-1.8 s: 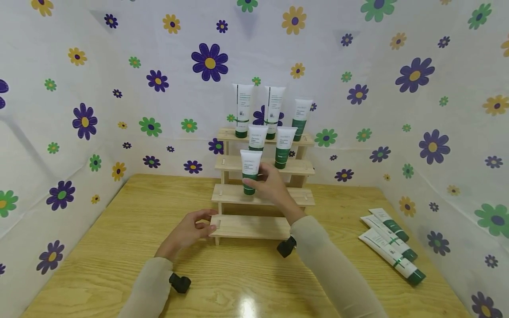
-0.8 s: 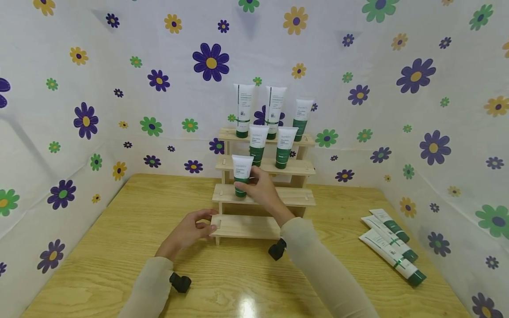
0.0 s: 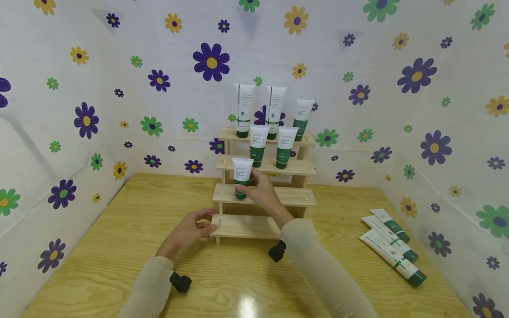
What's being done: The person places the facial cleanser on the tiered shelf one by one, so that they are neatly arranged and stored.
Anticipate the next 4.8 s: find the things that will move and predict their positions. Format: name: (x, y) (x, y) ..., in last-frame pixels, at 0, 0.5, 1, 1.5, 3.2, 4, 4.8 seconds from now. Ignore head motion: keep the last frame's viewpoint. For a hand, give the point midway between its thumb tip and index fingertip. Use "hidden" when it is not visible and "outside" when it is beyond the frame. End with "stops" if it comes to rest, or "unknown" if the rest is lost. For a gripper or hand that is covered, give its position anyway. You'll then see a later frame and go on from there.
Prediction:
tall white cleanser tube with green cap: (393, 258) (393, 258) (393, 258) (393, 258) (393, 258) (393, 258) (378, 254)
right hand: (240, 177) (240, 178) (249, 180) (289, 190) (373, 227) (382, 243) (370, 246)

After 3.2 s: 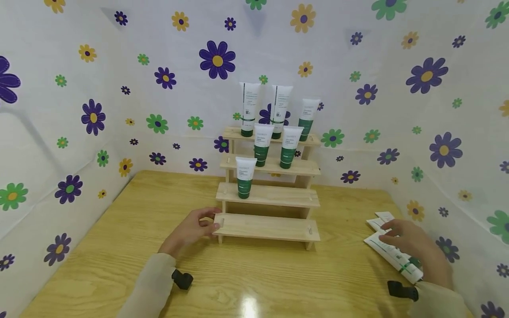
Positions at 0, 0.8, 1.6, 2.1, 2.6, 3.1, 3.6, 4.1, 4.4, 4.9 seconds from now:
tall white cleanser tube with green cap: (394, 257) (394, 257) (384, 257) (376, 243) (363, 227) (344, 207) (332, 192) (318, 183) (309, 178) (294, 173)
right hand: (378, 230) (387, 247) (375, 249) (367, 228) (357, 214) (341, 195) (331, 181) (319, 172) (310, 168) (297, 164)

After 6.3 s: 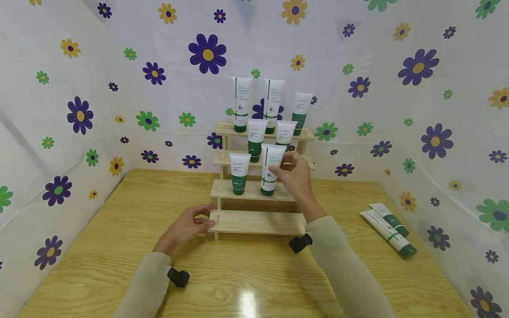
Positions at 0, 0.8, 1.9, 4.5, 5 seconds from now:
short white and green cleanser tube: (390, 219) (390, 219) (390, 219) hidden (392, 208)
right hand: (275, 162) (275, 162) (284, 169) unknown

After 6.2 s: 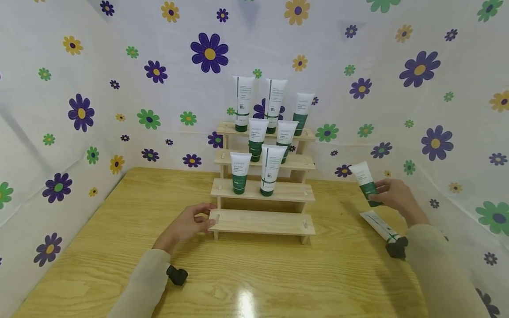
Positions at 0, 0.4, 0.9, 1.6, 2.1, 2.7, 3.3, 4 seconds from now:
short white and green cleanser tube: (366, 184) (355, 177) (345, 174) (331, 169) (318, 170) (307, 173) (303, 176) (302, 176)
right hand: (370, 190) (358, 184) (348, 181) (332, 176) (321, 177) (310, 180) (304, 180) (303, 181)

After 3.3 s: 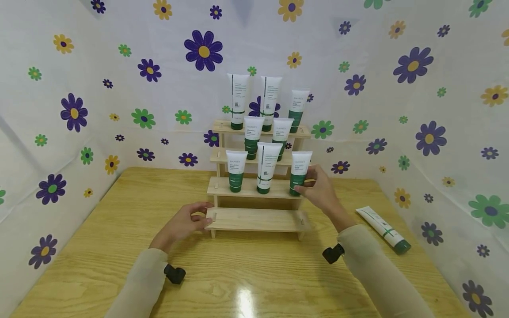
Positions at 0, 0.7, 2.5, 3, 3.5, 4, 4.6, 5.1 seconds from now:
tall white cleanser tube with green cap: (384, 230) (384, 230) (384, 230) (380, 226) (380, 226) (365, 214) (338, 196) (315, 199)

